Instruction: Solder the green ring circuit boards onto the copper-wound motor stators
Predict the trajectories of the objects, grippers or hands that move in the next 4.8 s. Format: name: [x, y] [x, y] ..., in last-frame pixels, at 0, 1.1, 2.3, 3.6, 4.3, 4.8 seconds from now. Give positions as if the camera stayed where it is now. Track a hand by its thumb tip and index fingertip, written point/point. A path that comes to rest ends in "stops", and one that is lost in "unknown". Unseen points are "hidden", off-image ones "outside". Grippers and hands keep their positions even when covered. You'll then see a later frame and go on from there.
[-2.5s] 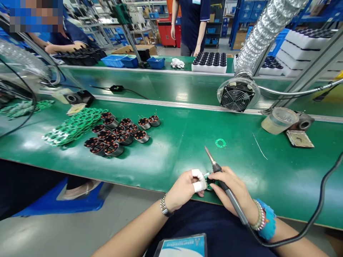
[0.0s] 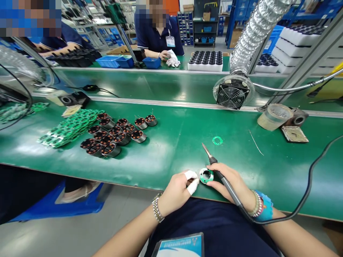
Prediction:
soldering iron: [226, 183] [226, 184] [231, 183] [224, 193] stops
left hand: [199, 181]/[199, 185] [195, 182]/[199, 179] [207, 186]/[205, 162] [205, 190]/[200, 168] [195, 185]/[201, 181] [198, 181]/[199, 182]
right hand: [209, 182]/[208, 170] [209, 183]/[208, 172] [216, 181]/[215, 168] [212, 188]/[209, 179] [210, 184]/[207, 179] [210, 185]/[207, 180]

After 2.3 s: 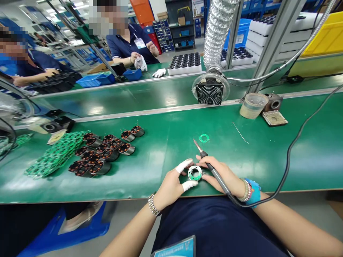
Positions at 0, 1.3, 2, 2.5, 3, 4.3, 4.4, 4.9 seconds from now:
soldering iron: [217, 176] [211, 186] [211, 184] [210, 184] [210, 184] [212, 181] stops
left hand: [197, 183]/[193, 160] [196, 187]/[188, 167] [183, 185]/[189, 179] [188, 179]/[189, 180] [188, 179]/[190, 180] [190, 177]/[193, 178] [191, 175]/[192, 182] [186, 179]/[190, 177]
right hand: [204, 176]/[199, 164] [200, 183]/[195, 176] [198, 181]/[194, 176] [198, 181]/[194, 177] [198, 181]/[194, 177] [200, 180]/[196, 173] stops

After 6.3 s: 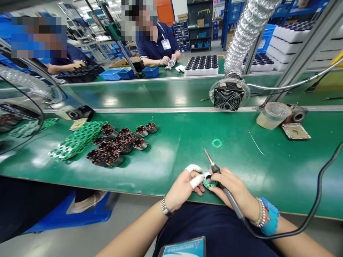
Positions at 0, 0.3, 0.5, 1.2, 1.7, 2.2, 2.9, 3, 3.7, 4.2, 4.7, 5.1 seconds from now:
soldering iron: [226, 191] [226, 192] [227, 192] [233, 151] [223, 145] [223, 150] [229, 186] [226, 185] [248, 186] [256, 182] [252, 180] [253, 180]
stator with green ring board: [209, 181] [210, 181] [210, 182] [194, 115] [188, 89] [171, 97] stops
copper-wound motor stator: [151, 128] [151, 128] [151, 128] [151, 128] [151, 128] [153, 127] [194, 184] [195, 184] [199, 185] [201, 182] stops
green ring circuit board: [217, 143] [217, 143] [217, 143] [217, 143] [215, 143] [216, 146] [216, 178] [213, 176] [218, 176] stops
left hand: [205, 175]/[202, 175] [208, 177]/[204, 177] [206, 173]/[203, 174] [200, 129]/[196, 123] [194, 98]/[186, 92] [161, 130]/[156, 129] [197, 205]/[195, 175] [199, 200]/[197, 178] [202, 194]/[207, 176] [204, 190]/[208, 174] stops
right hand: [213, 187]/[210, 182] [213, 187]/[210, 182] [214, 187]/[210, 182] [227, 150]/[222, 144] [218, 145]/[214, 140] [218, 149]/[211, 143] [217, 183]/[212, 175] [214, 181]/[210, 175] [231, 179]/[226, 177] [240, 181]/[234, 179] [237, 180]/[232, 178] [237, 180]/[231, 178]

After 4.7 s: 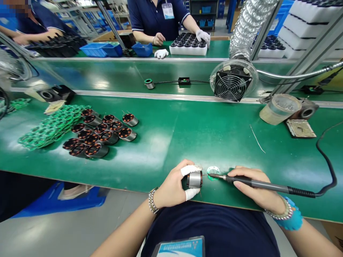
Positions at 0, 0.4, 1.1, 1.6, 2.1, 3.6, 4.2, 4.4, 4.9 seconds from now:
soldering iron: [252, 183] [253, 183] [254, 183] [257, 181] [327, 145] [240, 177] [238, 178] [237, 173] [207, 183]
green ring circuit board: [213, 173] [213, 173] [213, 173] [213, 173] [213, 173] [216, 173] [214, 173] [215, 169] [199, 174]
left hand: [198, 189]/[203, 173] [198, 188]/[203, 172] [198, 188]/[203, 172] [197, 188]/[203, 172] [195, 189]/[204, 174] [195, 192]/[199, 193] [202, 190]/[197, 172] [201, 191]/[197, 172] [197, 186]/[190, 167]
right hand: [235, 181]/[229, 178] [234, 180]/[228, 178] [235, 181]/[229, 178] [238, 179]/[232, 176] [302, 137]/[306, 124] [219, 177]/[219, 164] [214, 177]/[217, 160] [212, 171]/[216, 155] [189, 187]/[190, 171]

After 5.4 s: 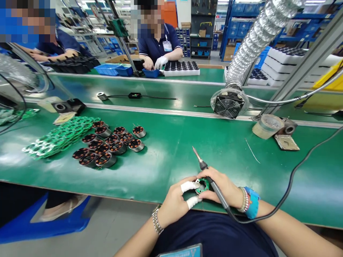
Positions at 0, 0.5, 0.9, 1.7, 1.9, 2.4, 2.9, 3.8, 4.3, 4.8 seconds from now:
soldering iron: [214, 186] [226, 180] [225, 179] [224, 186] [220, 190] [219, 186] [216, 186] [240, 194] stops
left hand: [201, 197]/[202, 188] [199, 196]/[201, 188] [199, 197]/[199, 187] [201, 197]/[202, 188] [200, 196]/[202, 188] [193, 191]/[195, 184] [202, 185]/[198, 184] [198, 184]/[194, 183] stops
right hand: [200, 198]/[199, 178] [210, 182]/[211, 170] [210, 183]/[210, 169] [213, 184]/[208, 176] [212, 186]/[206, 181] [205, 193]/[203, 179] [204, 183]/[199, 179] [223, 190]/[215, 186] stops

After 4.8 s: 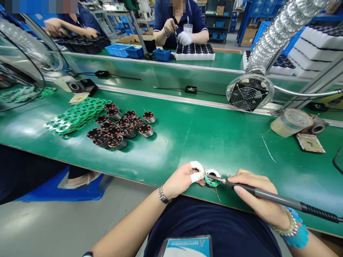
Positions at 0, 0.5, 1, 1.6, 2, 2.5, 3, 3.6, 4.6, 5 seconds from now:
soldering iron: [257, 193] [232, 182] [237, 191] [226, 188] [262, 202] [261, 199] [235, 185] [239, 192] [267, 209] [269, 209]
left hand: [208, 176]/[205, 175] [206, 176]/[205, 174] [214, 185]/[211, 186] [212, 180]/[208, 181] [210, 179]/[207, 180] [209, 179]/[207, 180] [208, 179]/[206, 179] [219, 186]/[211, 184] [212, 182]/[209, 183] [211, 182]/[208, 183]
right hand: [236, 186]/[229, 183] [216, 184]/[211, 172] [220, 186]/[219, 173] [217, 180]/[211, 172] [239, 193]/[232, 184] [238, 191]/[230, 188] [221, 186]/[216, 173] [223, 184]/[218, 176] [245, 201]/[235, 196] [246, 198]/[236, 192]

